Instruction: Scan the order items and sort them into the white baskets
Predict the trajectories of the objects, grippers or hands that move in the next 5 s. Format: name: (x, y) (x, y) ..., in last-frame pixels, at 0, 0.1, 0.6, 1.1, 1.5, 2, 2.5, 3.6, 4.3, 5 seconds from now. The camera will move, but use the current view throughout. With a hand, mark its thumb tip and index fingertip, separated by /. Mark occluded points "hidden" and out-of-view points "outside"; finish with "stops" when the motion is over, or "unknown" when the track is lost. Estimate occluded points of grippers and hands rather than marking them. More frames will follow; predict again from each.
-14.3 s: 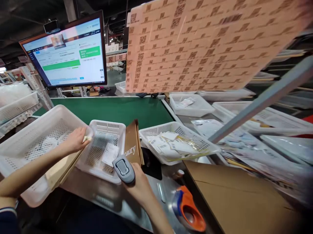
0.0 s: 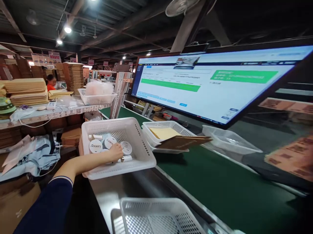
white barcode order slip: hidden hidden hidden hidden hidden (141, 202) outside outside hidden hidden
round white jar: (111, 142) (111, 142) (111, 142) (111, 142) (111, 142) (111, 142) (118, 149) outside stops
round white jar: (126, 148) (126, 148) (126, 148) (126, 148) (126, 148) (126, 148) (126, 148) (126, 148) (157, 172) (159, 219)
left hand: (118, 155)/(117, 155) (118, 156)/(117, 157) (119, 155)/(118, 154) (120, 147)/(121, 147) (124, 143)/(123, 144) (145, 194)/(142, 193) (128, 161)/(134, 148) (158, 205)/(160, 199) (155, 179)/(173, 171) (111, 157)/(118, 149)

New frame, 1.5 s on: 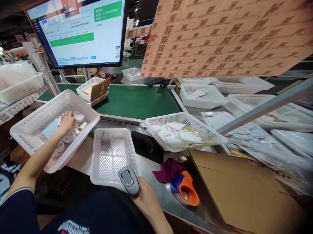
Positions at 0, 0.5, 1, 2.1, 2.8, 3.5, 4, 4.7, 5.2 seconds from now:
gray barcode scanner: (129, 180) (121, 174) (122, 186) (130, 180) (121, 161) (120, 169) (121, 173) (124, 178) (117, 178)
white barcode order slip: hidden (106, 148) (119, 163) (119, 163) hidden hidden hidden hidden hidden
round white jar: (67, 126) (67, 126) (73, 127) (116, 160) stops
round white jar: (79, 118) (79, 118) (79, 118) (79, 118) (103, 123) (117, 147) stops
round white jar: (68, 136) (68, 136) (68, 136) (68, 136) (68, 136) (71, 132) (111, 153) (119, 162) hidden
round white jar: (58, 149) (58, 149) (58, 149) (58, 149) (58, 149) (58, 149) (58, 149) (53, 141) (101, 149)
left hand: (73, 119)/(73, 121) (101, 142)/(99, 144) (79, 131)/(79, 118) (110, 142)/(110, 138) (101, 128)/(106, 115) (69, 138)/(71, 128) (108, 157)/(115, 143) (61, 148)/(61, 141) (97, 140)/(106, 142)
right hand: (132, 189)/(130, 185) (125, 185)/(125, 177) (127, 195)/(125, 188) (129, 185)/(132, 182) (125, 173)/(125, 163) (123, 178)/(122, 169) (127, 186)/(126, 175) (128, 186)/(126, 176) (122, 188)/(121, 178)

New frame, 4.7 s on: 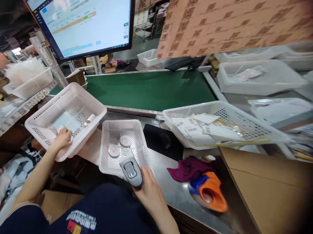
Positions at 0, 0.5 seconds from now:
gray barcode scanner: (131, 172) (123, 171)
round white jar: (64, 133) (112, 146)
left hand: (70, 140)/(71, 133) (103, 133)/(113, 135)
right hand: (135, 180)/(134, 170) (127, 182)/(127, 172)

